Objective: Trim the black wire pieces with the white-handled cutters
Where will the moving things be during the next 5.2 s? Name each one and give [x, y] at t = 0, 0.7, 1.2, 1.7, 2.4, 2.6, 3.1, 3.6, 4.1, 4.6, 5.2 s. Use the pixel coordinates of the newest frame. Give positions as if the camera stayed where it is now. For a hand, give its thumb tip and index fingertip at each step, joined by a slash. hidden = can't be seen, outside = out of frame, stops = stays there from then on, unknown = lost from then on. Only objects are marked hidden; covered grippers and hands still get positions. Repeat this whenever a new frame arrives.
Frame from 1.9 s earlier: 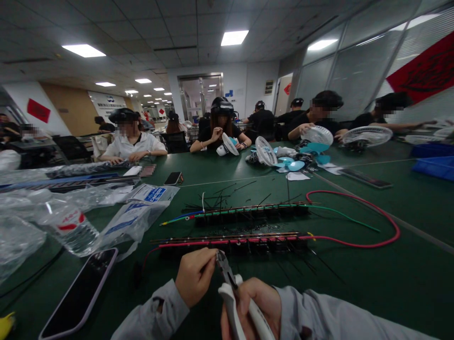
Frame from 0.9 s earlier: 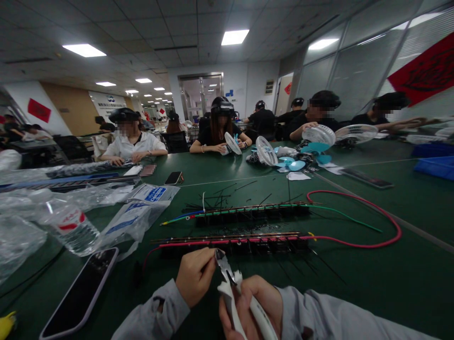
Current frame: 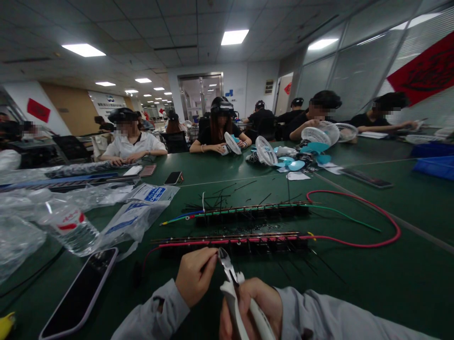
right hand: [243, 299]/[226, 327] [245, 305]/[220, 338] [240, 304]/[222, 336] [244, 303]/[224, 324] [237, 301]/[229, 320] [238, 303]/[229, 323] [242, 298]/[224, 322] [242, 303]/[216, 333] [240, 301]/[225, 326] [238, 300]/[229, 319] [236, 300]/[228, 319]

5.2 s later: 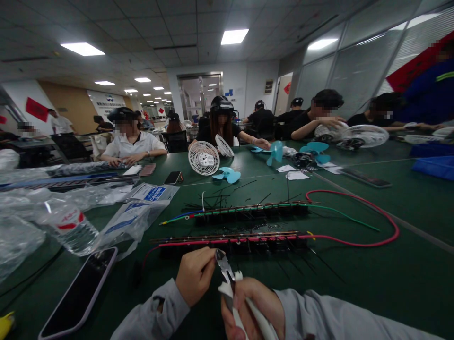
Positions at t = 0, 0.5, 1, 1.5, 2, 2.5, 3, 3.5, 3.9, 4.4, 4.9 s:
right hand: [236, 299]/[228, 318] [237, 297]/[230, 317] [242, 301]/[216, 331] [241, 301]/[214, 331] [238, 299]/[221, 324] [244, 298]/[222, 318] [236, 295]/[228, 310] [235, 297]/[229, 311] [235, 296]/[229, 311] [242, 293]/[222, 327] [247, 297]/[212, 323]

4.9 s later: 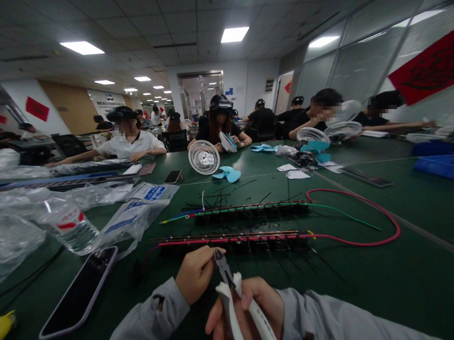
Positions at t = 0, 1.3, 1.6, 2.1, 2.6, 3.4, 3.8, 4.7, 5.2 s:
right hand: [247, 297]/[212, 322] [244, 301]/[205, 325] [243, 301]/[207, 333] [240, 295]/[221, 330] [240, 295]/[221, 329] [235, 300]/[229, 326] [235, 299]/[229, 326] [238, 299]/[221, 333] [242, 303]/[206, 330]

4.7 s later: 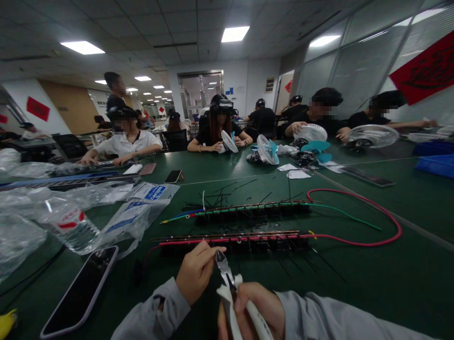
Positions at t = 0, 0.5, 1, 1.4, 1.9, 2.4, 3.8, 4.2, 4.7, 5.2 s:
right hand: [239, 299]/[222, 333] [243, 303]/[207, 330] [241, 301]/outside [241, 298]/[226, 336] [238, 301]/[229, 321] [234, 302]/[227, 323] [242, 304]/outside [243, 306]/[215, 334] [241, 302]/[218, 335] [239, 302]/[225, 326]

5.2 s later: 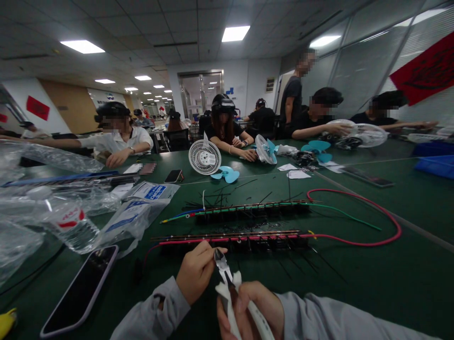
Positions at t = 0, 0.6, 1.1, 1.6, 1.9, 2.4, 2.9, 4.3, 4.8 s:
right hand: [239, 301]/[225, 325] [235, 297]/[229, 323] [238, 299]/[222, 327] [242, 302]/[214, 331] [242, 298]/[221, 332] [240, 297]/[226, 327] [237, 290]/[232, 323] [241, 293]/[215, 329] [238, 291]/[229, 325]

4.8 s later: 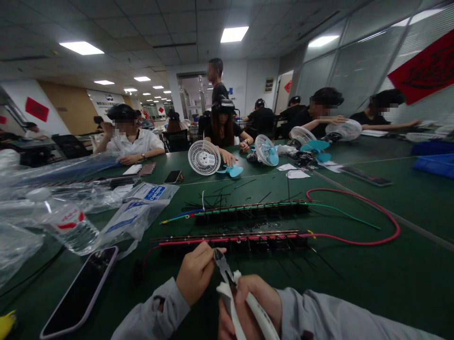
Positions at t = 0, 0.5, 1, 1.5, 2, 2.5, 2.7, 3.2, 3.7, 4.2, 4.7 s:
right hand: [238, 291]/[229, 325] [235, 295]/[229, 321] [234, 295]/[225, 324] [243, 301]/[214, 332] [242, 299]/[213, 332] [244, 299]/[215, 334] [242, 297]/[219, 333] [243, 300]/[223, 322] [236, 297]/[231, 321] [234, 293]/[229, 322] [243, 296]/[230, 339]

